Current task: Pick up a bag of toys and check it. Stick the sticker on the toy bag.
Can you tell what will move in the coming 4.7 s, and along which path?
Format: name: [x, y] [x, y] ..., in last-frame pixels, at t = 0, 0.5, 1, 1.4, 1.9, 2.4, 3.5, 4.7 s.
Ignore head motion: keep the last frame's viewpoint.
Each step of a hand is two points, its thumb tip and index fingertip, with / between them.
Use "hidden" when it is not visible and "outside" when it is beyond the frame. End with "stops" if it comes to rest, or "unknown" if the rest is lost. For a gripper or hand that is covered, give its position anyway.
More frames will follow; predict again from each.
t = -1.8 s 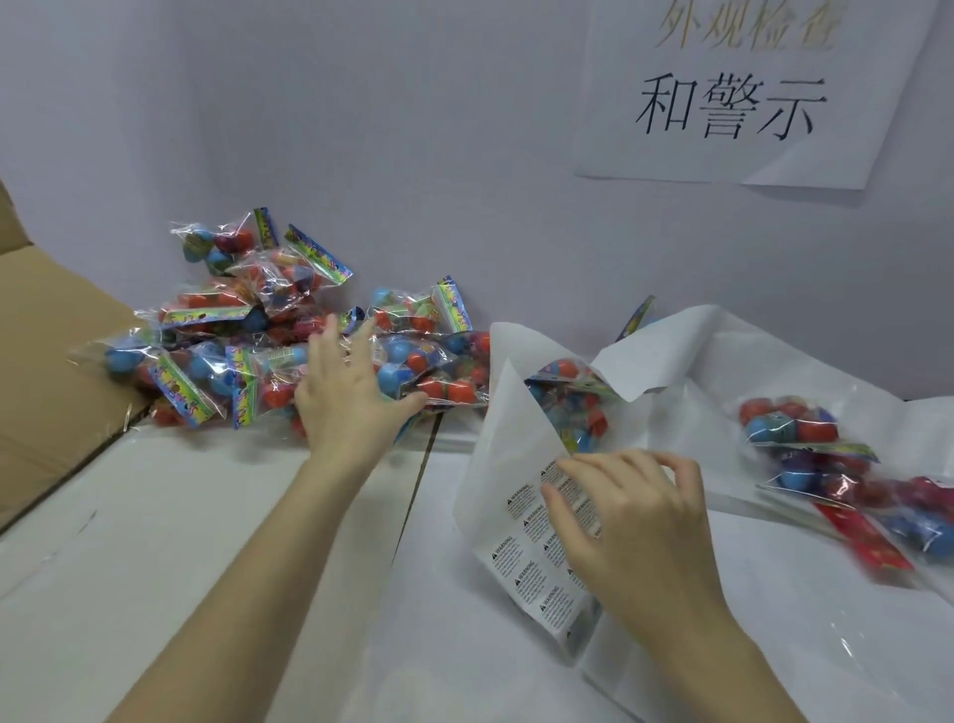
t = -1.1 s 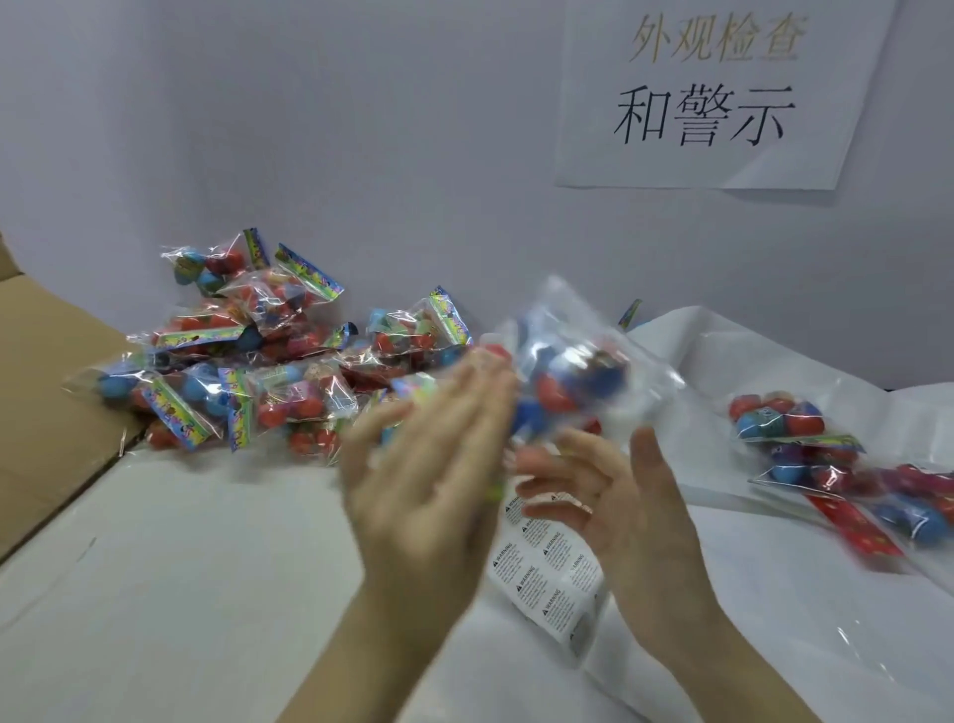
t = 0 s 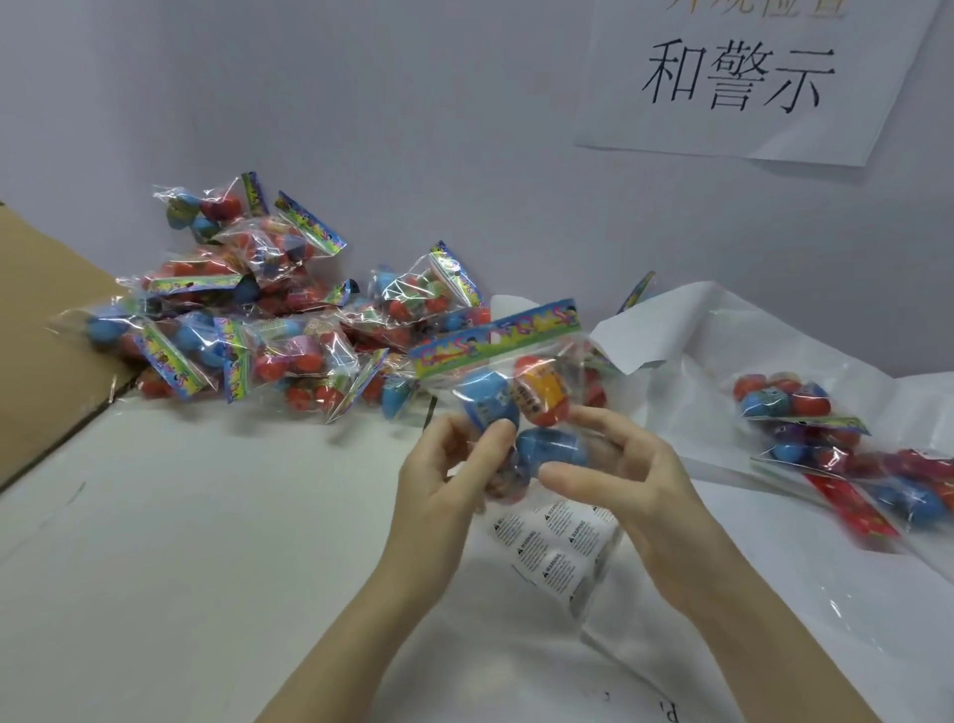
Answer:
clear bag of blue and red toy eggs: [517, 410] [554, 445] [562, 484] [522, 426] [496, 383] [474, 404] [490, 393] [468, 419]
left hand: [528, 419]/[504, 444] [556, 448]/[538, 475] [583, 494]/[572, 466] [509, 394]/[516, 411] [554, 458]/[549, 417] [528, 433]/[521, 418] [526, 452]/[518, 413] [525, 480]/[535, 431]
right hand: [539, 485]/[534, 409] [529, 499]/[514, 470] [562, 469]/[554, 442] [550, 491]/[523, 427] [491, 490]/[517, 408] [560, 452]/[545, 410] [578, 448]/[571, 407] [557, 439]/[554, 399]

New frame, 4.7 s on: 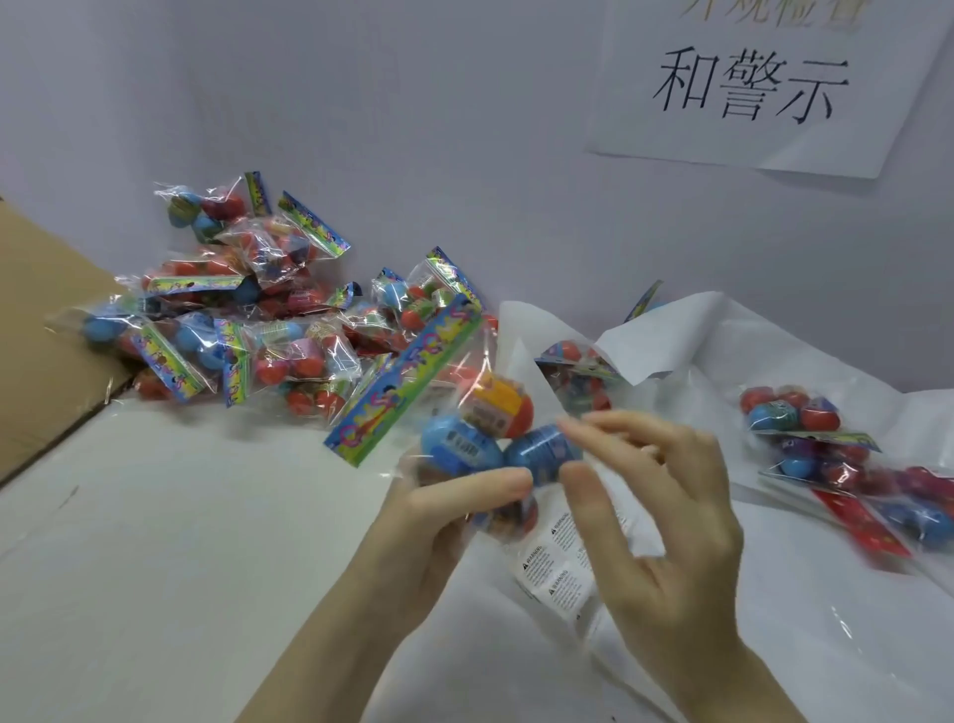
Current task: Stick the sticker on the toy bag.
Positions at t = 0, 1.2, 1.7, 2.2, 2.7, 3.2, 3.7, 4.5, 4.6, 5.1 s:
clear bag of blue and red toy eggs: [477, 432] [469, 443] [494, 454] [484, 438] [546, 433] [382, 384] [441, 407] [447, 410] [456, 416] [462, 420]
white sheet of warning stickers: [559, 552] [559, 552] [559, 552] [559, 552] [559, 552] [559, 552] [554, 532] [545, 561] [547, 565] [552, 564]
left hand: [536, 498]/[546, 446] [521, 452]/[514, 432] [575, 539]/[558, 457] [572, 527]/[532, 424] [559, 502]/[584, 457] [406, 405]/[419, 384] [486, 452]/[498, 408] [477, 434]/[504, 411] [500, 440]/[513, 415] [514, 445]/[521, 417]
right hand: [569, 455]/[566, 413] [585, 461]/[581, 463] [558, 475]/[572, 441] [553, 484]/[526, 438] [549, 467]/[569, 438] [534, 464]/[574, 389] [548, 455]/[588, 405] [511, 485]/[518, 453] [514, 481]/[518, 457] [523, 483]/[530, 459]

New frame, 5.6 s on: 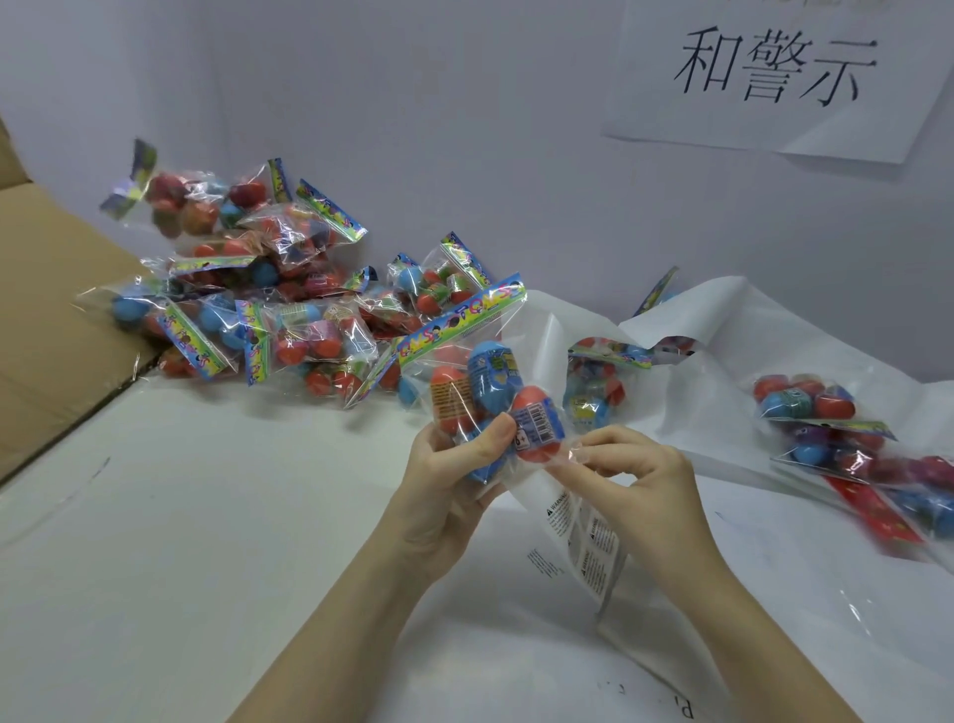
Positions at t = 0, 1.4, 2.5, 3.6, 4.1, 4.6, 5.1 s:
clear bag of blue and red toy eggs: [484, 397] [471, 388] [468, 382] [507, 393] stops
white sheet of warning stickers: [578, 525] [568, 532] [576, 489] [589, 510] stops
small white warning sticker: hidden hidden [654, 444] [591, 437] [579, 451] [568, 448] [563, 438]
left hand: [517, 425]/[537, 405] [492, 420]/[523, 397] [533, 416]/[497, 385] [533, 443]/[534, 402] [550, 468]/[532, 400] [554, 453]/[530, 403] [549, 458]/[533, 406]
right hand: [541, 461]/[544, 463] [530, 465]/[528, 448] [661, 431]/[665, 386] [558, 448]/[610, 378] [577, 450]/[591, 376] [553, 444]/[598, 361] [598, 404]/[542, 426]

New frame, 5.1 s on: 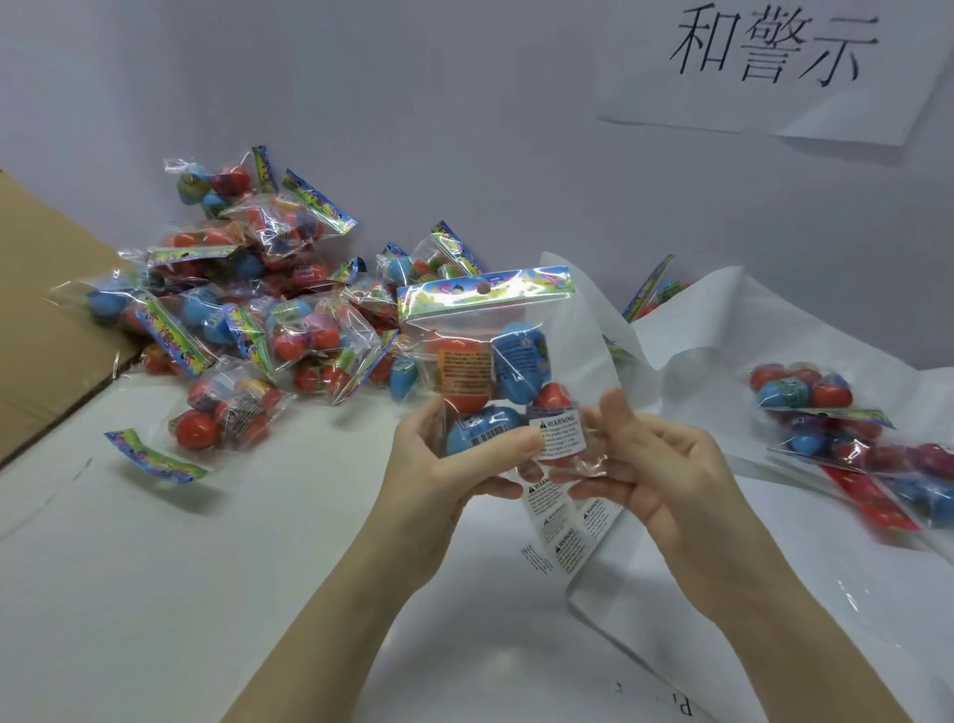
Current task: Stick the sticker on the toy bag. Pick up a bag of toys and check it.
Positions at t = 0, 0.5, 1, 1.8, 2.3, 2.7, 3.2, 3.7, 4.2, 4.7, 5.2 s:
clear bag of blue and red toy eggs: [499, 385] [588, 351] [816, 473] stops
clear bag of mostly red toy eggs: [218, 416] [218, 416] [235, 401] [571, 485] [599, 429] [598, 446] [603, 478] [585, 433] [580, 396] [648, 337] [523, 376]
small white warning sticker: [558, 434] [641, 413] [778, 421] stops
left hand: [544, 454]/[527, 400] [572, 461]/[557, 373] [270, 428]/[175, 394] [486, 425]/[518, 385] [589, 468]/[573, 431] [611, 448]/[583, 433] [618, 513]/[599, 438] [578, 454]/[563, 442] [536, 373]/[549, 409] [582, 435]/[516, 359] [544, 426]/[548, 430]
right hand: [594, 398]/[535, 422] [658, 392]/[621, 389] [621, 395]/[670, 318] [596, 412]/[561, 456] [575, 424]/[554, 406] [584, 458]/[573, 438] [603, 445]/[614, 386] [601, 434]/[603, 350] [568, 444]/[570, 405] [602, 404]/[652, 347] [605, 404]/[618, 353]

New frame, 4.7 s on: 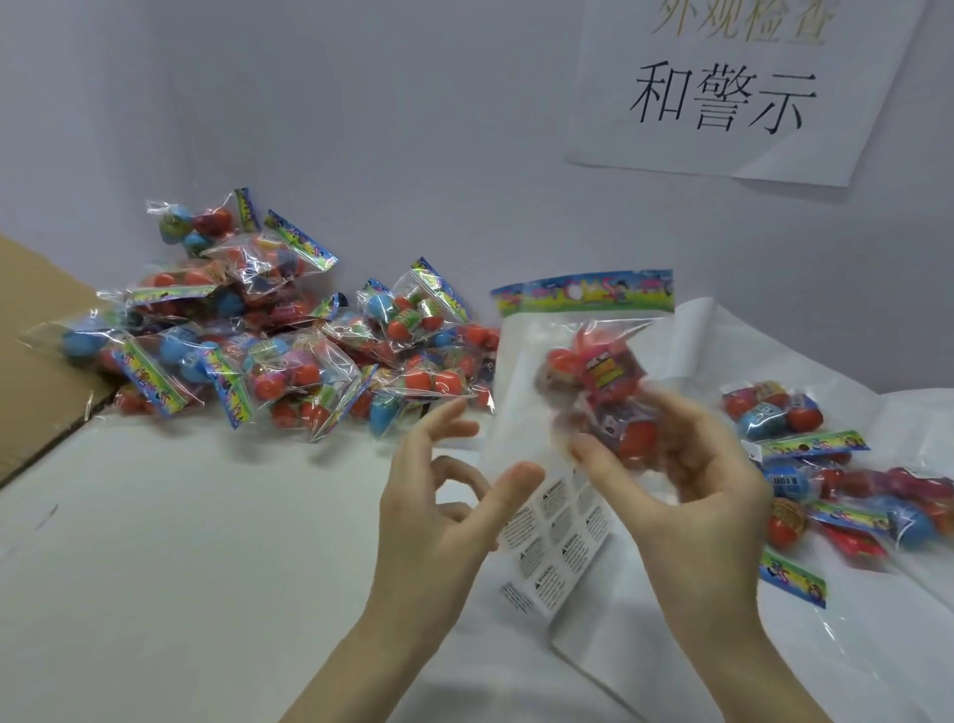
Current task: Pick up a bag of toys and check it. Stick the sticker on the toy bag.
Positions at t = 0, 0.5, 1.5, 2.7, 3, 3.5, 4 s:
clear bag of mostly red toy eggs: [596, 385] [481, 424] [496, 426] [588, 382] [462, 403] [471, 425] [484, 424]
left hand: [550, 472]/[487, 397] [512, 465]/[516, 468] [546, 495]/[514, 416] [538, 487]/[501, 405] [526, 468]/[553, 436] [526, 483]/[544, 446] [521, 478]/[537, 464]
right hand: [568, 441]/[615, 384] [566, 444]/[581, 392] [578, 436]/[541, 466] [573, 446]/[602, 447] [503, 494]/[506, 457] [582, 460]/[565, 432] [568, 443]/[585, 459]

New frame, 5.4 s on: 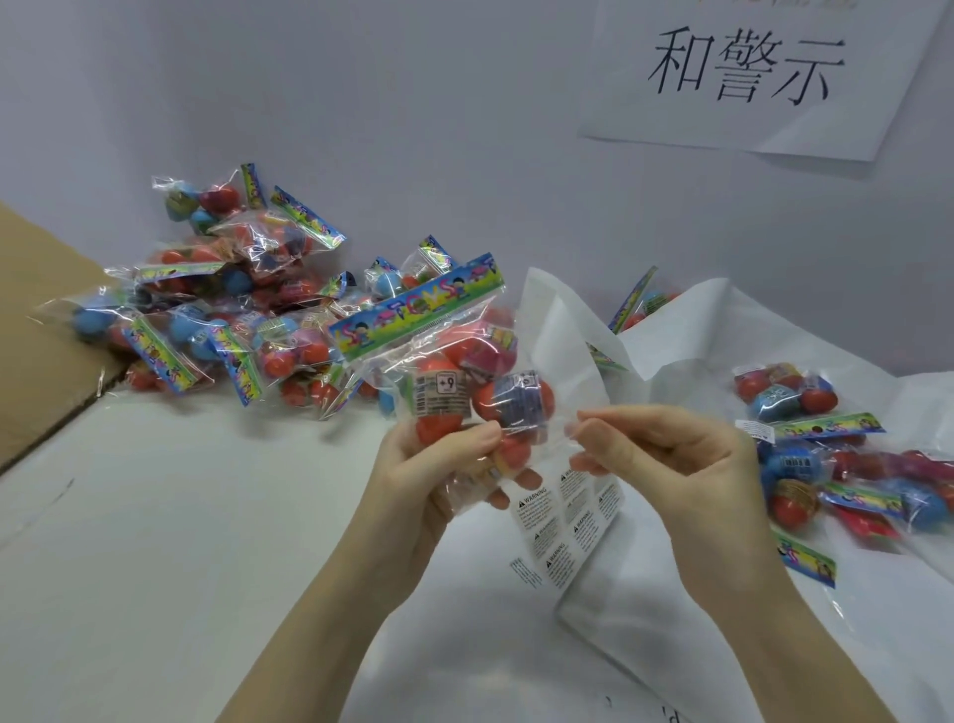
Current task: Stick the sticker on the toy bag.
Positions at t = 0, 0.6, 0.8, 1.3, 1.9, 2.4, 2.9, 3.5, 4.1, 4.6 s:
clear bag of mostly red toy eggs: [470, 388] [476, 391] [481, 393] [496, 408] [529, 409] [430, 411] [454, 409] [457, 412] [455, 423] [457, 427]
white sheet of warning stickers: [565, 519] [565, 519] [565, 519] [565, 519] [565, 519] [565, 519] [556, 509] [551, 513] [542, 514] [537, 516]
left hand: [502, 441]/[534, 430] [535, 461]/[519, 425] [528, 459]/[527, 441] [523, 467]/[541, 448] [581, 498]/[592, 412] [452, 436]/[469, 386] [486, 434]/[506, 397] [488, 428]/[506, 405] stops
right hand: [592, 445]/[574, 414] [578, 438]/[585, 466] [615, 412]/[570, 402] [616, 405]/[539, 422] [530, 452]/[573, 394] [565, 442]/[605, 389] [572, 435]/[567, 406] [579, 443]/[590, 433] [578, 434]/[579, 419] [571, 433]/[583, 393]

